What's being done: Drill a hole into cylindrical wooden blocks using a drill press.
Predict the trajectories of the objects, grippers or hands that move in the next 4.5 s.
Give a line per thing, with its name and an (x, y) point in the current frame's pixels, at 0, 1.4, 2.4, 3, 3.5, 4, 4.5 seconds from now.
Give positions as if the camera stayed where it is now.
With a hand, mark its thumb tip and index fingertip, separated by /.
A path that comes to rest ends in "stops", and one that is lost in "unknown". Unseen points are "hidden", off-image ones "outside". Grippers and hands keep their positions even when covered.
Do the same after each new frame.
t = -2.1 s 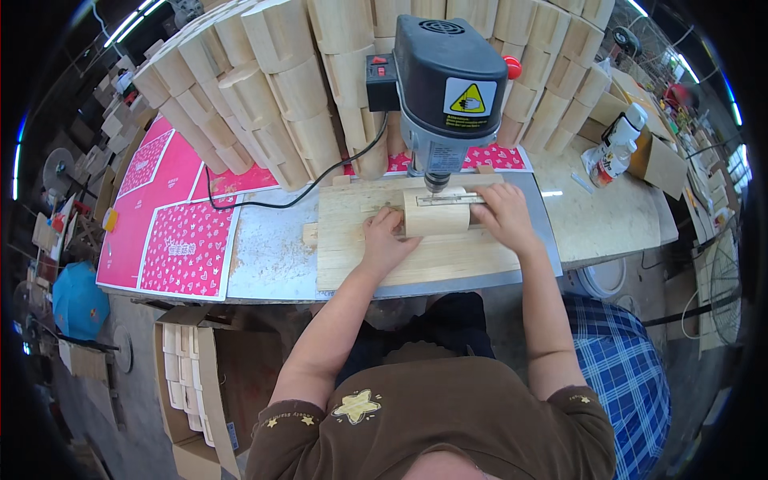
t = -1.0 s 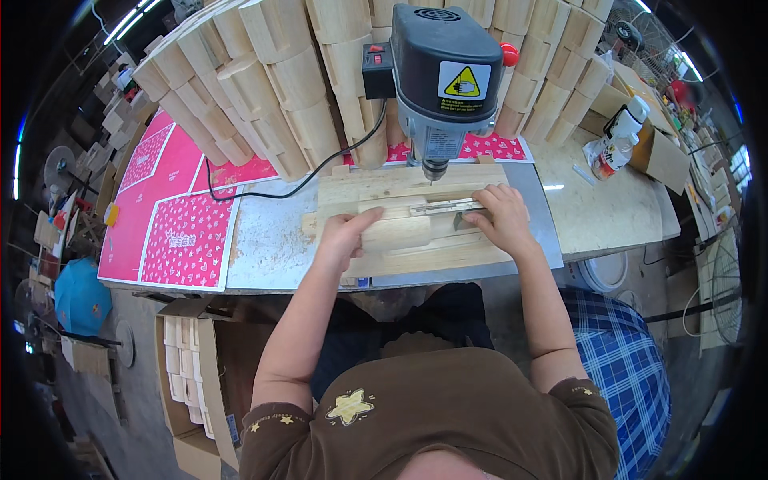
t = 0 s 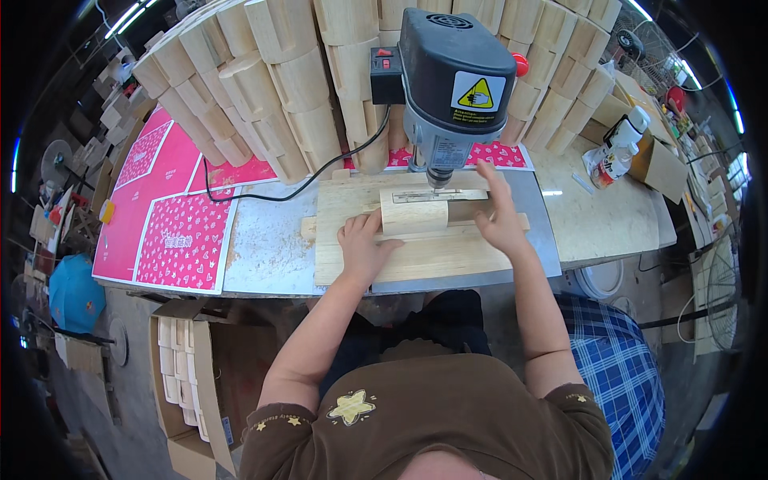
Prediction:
cylindrical wooden block: (414, 212) (438, 210) (439, 211) (430, 211) (326, 247) (283, 265) (164, 409)
wooden jig with metal guide: (451, 216) (474, 216) (475, 214) (467, 215) (446, 240) (429, 270) (431, 272)
drill press lever with red knob: (520, 65) (517, 60) (524, 163) (521, 66) stops
left hand: (399, 243)/(383, 210) (414, 240)/(402, 211) (419, 240)/(406, 209) (410, 234)/(404, 216) (313, 258)/(308, 253) (264, 281)/(262, 280) (168, 420)/(174, 421)
right hand: (488, 207)/(484, 159) (515, 48)/(513, 60) (524, 151)/(518, 150) (483, 188)/(481, 181) (482, 220)/(490, 213) (471, 256)/(476, 235) (476, 259)/(475, 238)

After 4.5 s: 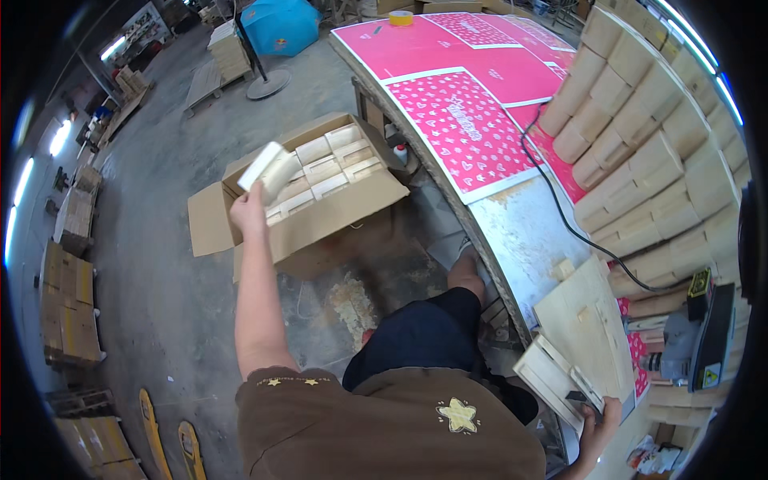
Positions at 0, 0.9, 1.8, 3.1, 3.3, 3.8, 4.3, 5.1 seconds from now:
cylindrical wooden block: (269, 172) (254, 200) hidden hidden hidden hidden hidden hidden
cylindrical wooden block: (634, 175) (634, 175) (634, 175) (568, 342) (568, 349) (586, 375) (600, 346) (597, 345)
wooden jig with metal guide: (562, 384) (578, 384) (556, 396) (578, 381) (580, 386) (585, 399) (605, 375) (602, 374)
drill press lever with red knob: (713, 370) (713, 370) (713, 370) (713, 370) (713, 370) (713, 370) (713, 370) (683, 409)
left hand: (260, 181)/(261, 187) (253, 216)/(247, 207) (554, 152)/(557, 124) (575, 343)/(578, 322) (576, 350)/(577, 332) (583, 342)/(589, 324) (572, 349)/(593, 322) unknown
right hand: (585, 412)/(601, 404) (597, 419)/(610, 413) (572, 428)/(576, 425) (591, 412)/(605, 405) (590, 411)/(605, 404) (589, 409)/(606, 407) (608, 382)/(626, 381) (694, 398)/(685, 404)

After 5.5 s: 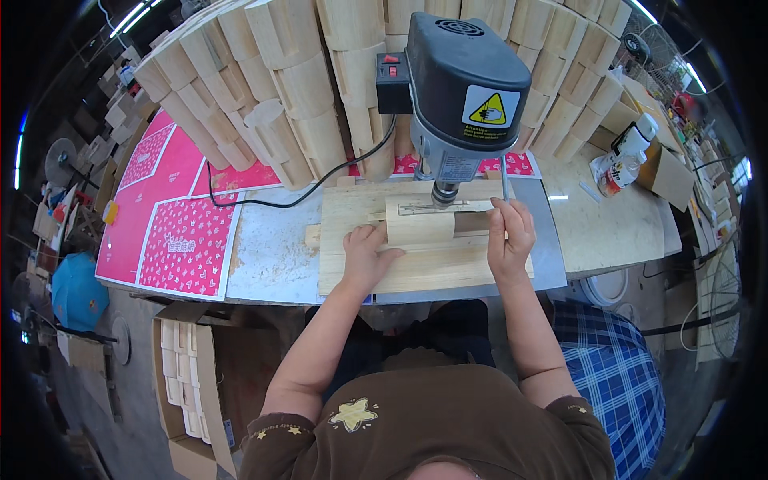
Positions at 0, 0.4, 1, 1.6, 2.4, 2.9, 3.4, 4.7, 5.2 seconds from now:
cylindrical wooden block: (420, 222) (449, 218) (452, 215) (453, 209) (343, 253) (382, 252) (423, 246) (420, 224) (419, 223)
wooden jig with metal guide: (457, 226) (486, 223) (493, 210) (497, 209) (450, 234) (443, 256) (462, 247) (457, 227) (456, 227)
drill press lever with red knob: (505, 196) (537, 68) (524, 186) hidden hidden (527, 71) (527, 71) (534, 163) (514, 191)
left hand: (398, 255)/(389, 225) (421, 250)/(412, 223) (438, 247)/(426, 217) (437, 243)/(425, 211) (335, 269)/(328, 258) (359, 238)/(357, 250) (397, 234)/(396, 248) (398, 252)/(391, 226) (400, 253)/(390, 227)
right hand: (494, 211)/(495, 203) (525, 55)/(527, 69) (529, 196)/(519, 184) (542, 70)/(538, 62) (495, 230)/(497, 214) (488, 247)/(491, 229) (478, 248)/(481, 228) (536, 153)/(536, 159) (514, 201)/(509, 195)

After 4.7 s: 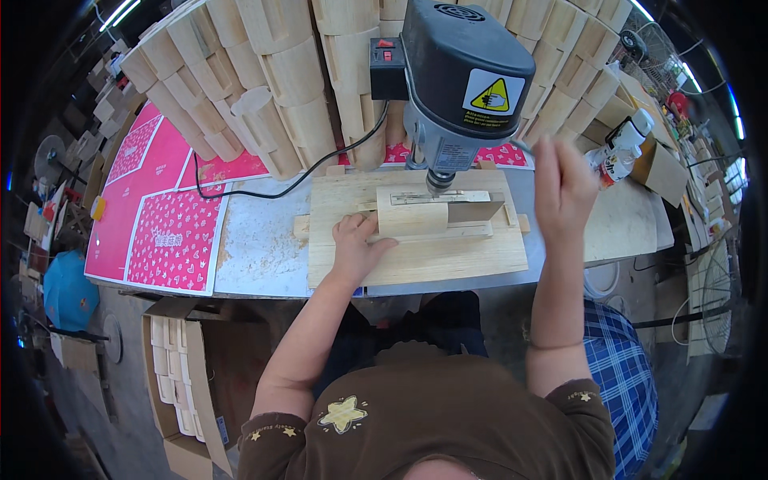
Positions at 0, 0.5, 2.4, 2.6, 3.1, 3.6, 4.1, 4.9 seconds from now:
cylindrical wooden block: (413, 214) (412, 213) (428, 211) (354, 225) (384, 245) (435, 216) (413, 210) (411, 212)
wooden jig with metal guide: (451, 217) (450, 217) (468, 214) (446, 219) (437, 246) (471, 221) (452, 213) (451, 216)
drill press lever with red knob: (532, 152) (510, 181) (534, 62) (534, 62) (534, 62) (534, 62) (534, 62) (503, 183)
left hand: (391, 243)/(383, 215) (392, 244)/(382, 216) (410, 240)/(403, 220) (341, 247)/(335, 233) (365, 238)/(360, 252) (411, 265)/(399, 223) (394, 246)/(383, 213) (389, 247)/(381, 217)
right hand: (537, 142)/(535, 149) (511, 191)/(506, 185) (484, 201)/(485, 190) (478, 215)/(486, 200) (465, 237)/(473, 217) (482, 226)/(486, 197) (503, 164)/(524, 131) (496, 198)/(490, 192)

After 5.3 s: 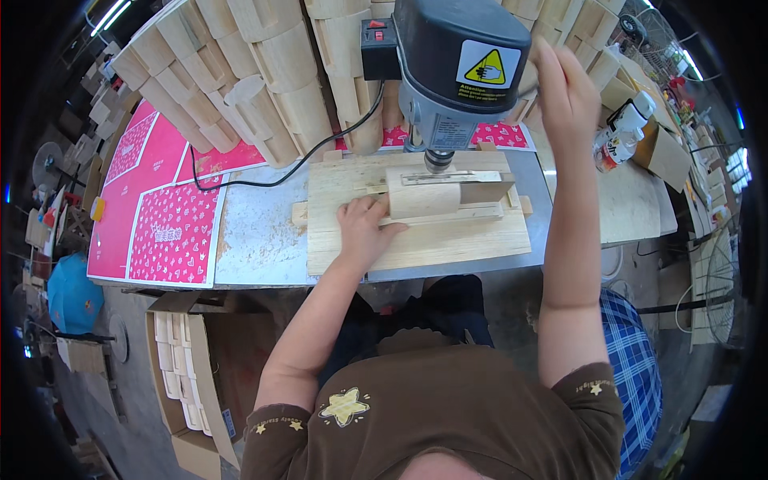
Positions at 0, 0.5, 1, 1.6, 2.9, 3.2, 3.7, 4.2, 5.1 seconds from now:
cylindrical wooden block: (424, 193) (431, 192) (438, 191) (437, 193) (164, 390) (173, 423) (182, 405) (173, 405) hidden
wooden jig with metal guide: (463, 197) (471, 195) (479, 194) (478, 194) (456, 226) (474, 215) (492, 201) (476, 211) (461, 269)
drill press lever with red knob: (535, 85) (524, 133) (519, 155) (532, 39) stops
right hand: (536, 58)/(535, 69) (537, 133)/(532, 145) (527, 161)/(519, 157) (493, 171)/(491, 149) (488, 219)/(498, 199) (473, 217)/(483, 198) (521, 195)/(526, 178) (521, 214)/(525, 195) (504, 255)/(512, 237)

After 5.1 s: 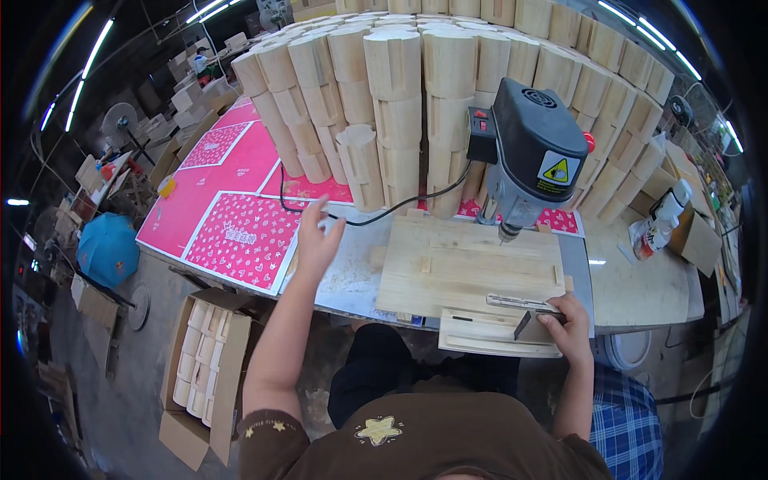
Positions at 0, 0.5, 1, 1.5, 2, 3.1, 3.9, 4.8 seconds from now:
cylindrical wooden block: (359, 154) (353, 156) (360, 234) (435, 296) (473, 297) (476, 258) (475, 260) (499, 262)
wooden jig with metal guide: (504, 329) (510, 341) (506, 301) (489, 300) (508, 301) (508, 267) (505, 269) (529, 272)
drill press lever with red knob: (588, 142) (588, 142) (588, 142) (588, 142) (588, 142) (588, 142) (581, 205) (586, 134)
left hand: (344, 222)/(327, 197) (350, 173)/(344, 153) (332, 220)/(343, 210) (437, 285)/(434, 276) (463, 270)/(460, 262) (453, 286)/(446, 258) (450, 285)/(448, 262) (472, 285)/(470, 262)
right hand: (543, 321)/(552, 307) (552, 338)/(562, 324) (542, 310)/(552, 295) (527, 299)/(534, 283) (529, 301)/(535, 283) (516, 268)/(536, 243) (588, 190)/(590, 210) (579, 118)/(576, 131)

